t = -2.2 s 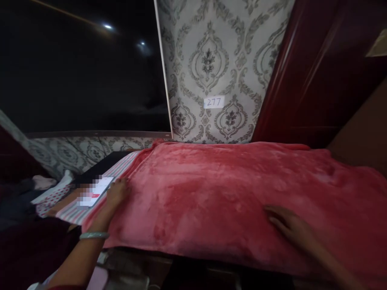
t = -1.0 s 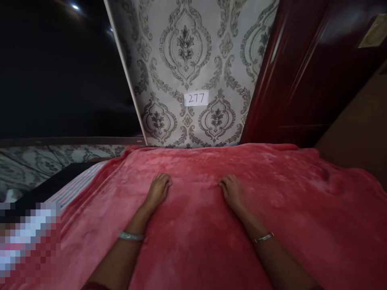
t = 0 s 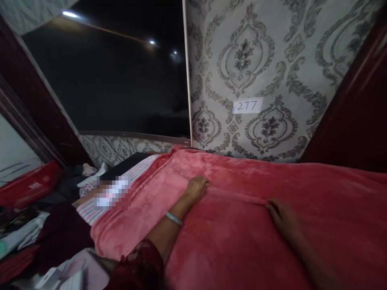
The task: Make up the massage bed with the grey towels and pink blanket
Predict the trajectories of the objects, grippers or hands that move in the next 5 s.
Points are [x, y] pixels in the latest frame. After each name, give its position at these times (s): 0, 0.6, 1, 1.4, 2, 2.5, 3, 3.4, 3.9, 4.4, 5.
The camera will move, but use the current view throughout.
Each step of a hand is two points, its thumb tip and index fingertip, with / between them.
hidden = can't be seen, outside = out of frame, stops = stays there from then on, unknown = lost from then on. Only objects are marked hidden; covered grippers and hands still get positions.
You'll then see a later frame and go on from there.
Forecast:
pink fleece blanket: [245, 222] [239, 224] [234, 222] [232, 223] [251, 222] [259, 216] [258, 213] [258, 215] [261, 215] [259, 215] [251, 217]
left hand: [207, 184]/[208, 185] [181, 180]/[183, 182] [178, 175]/[177, 178] [180, 176]/[179, 178] [257, 197]/[255, 199] [252, 191]/[251, 191] [251, 192]/[250, 192] [252, 192]/[248, 196] [252, 191]/[248, 195] [251, 192]/[247, 195] [251, 194]/[248, 197]
right hand: [265, 203]/[263, 203] [266, 201]/[264, 204] [267, 199]/[264, 204] [264, 202]/[262, 205] [264, 197]/[261, 199] outside outside/[385, 219] outside outside outside outside

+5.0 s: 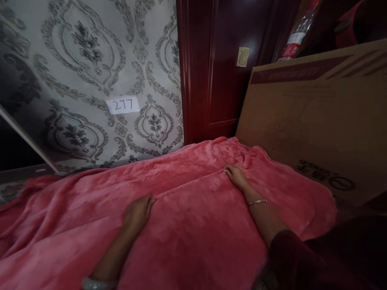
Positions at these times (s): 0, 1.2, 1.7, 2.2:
pink fleece blanket: [163, 217] [145, 252] [145, 250] [142, 253]
left hand: [152, 199]/[153, 202] [7, 278]/[24, 255] outside outside
right hand: [224, 170]/[223, 172] [185, 201]/[185, 199] stops

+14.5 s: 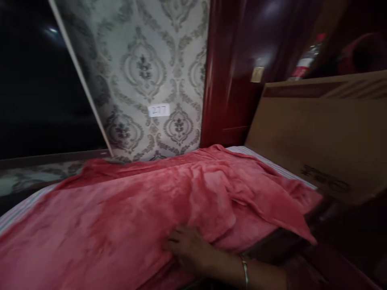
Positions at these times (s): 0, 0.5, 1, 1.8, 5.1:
pink fleece blanket: [160, 209] [177, 198] [187, 189] [190, 190] [226, 178]
right hand: [170, 258]/[164, 254] [267, 181]/[264, 175] [284, 189]/[284, 194] [270, 189]/[273, 197] [279, 171]/[281, 172]

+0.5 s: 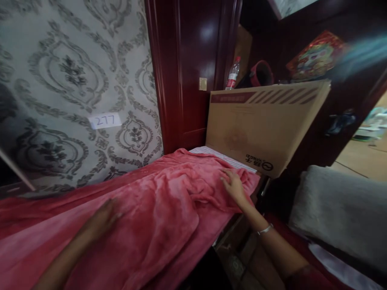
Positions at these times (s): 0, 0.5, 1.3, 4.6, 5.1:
pink fleece blanket: [136, 222] [151, 207] [153, 207] [188, 184] [193, 178]
right hand: [220, 178]/[218, 173] [234, 180]/[235, 185] [223, 185]/[227, 191] [230, 165]/[232, 166] [226, 140]/[223, 137]

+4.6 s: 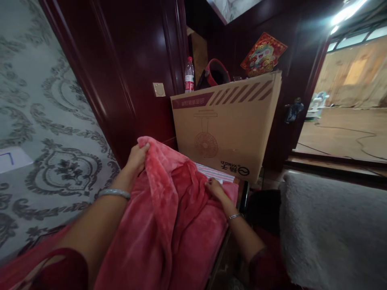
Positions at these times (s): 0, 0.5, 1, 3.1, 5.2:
pink fleece blanket: [148, 234] [150, 228] [142, 241] [139, 241] [149, 237]
left hand: [152, 144]/[150, 144] [157, 142]/[155, 132] unknown
right hand: [206, 182]/[207, 183] [192, 157]/[188, 153] [198, 179]/[195, 168] [220, 215]/[216, 207] [230, 180]/[231, 181]

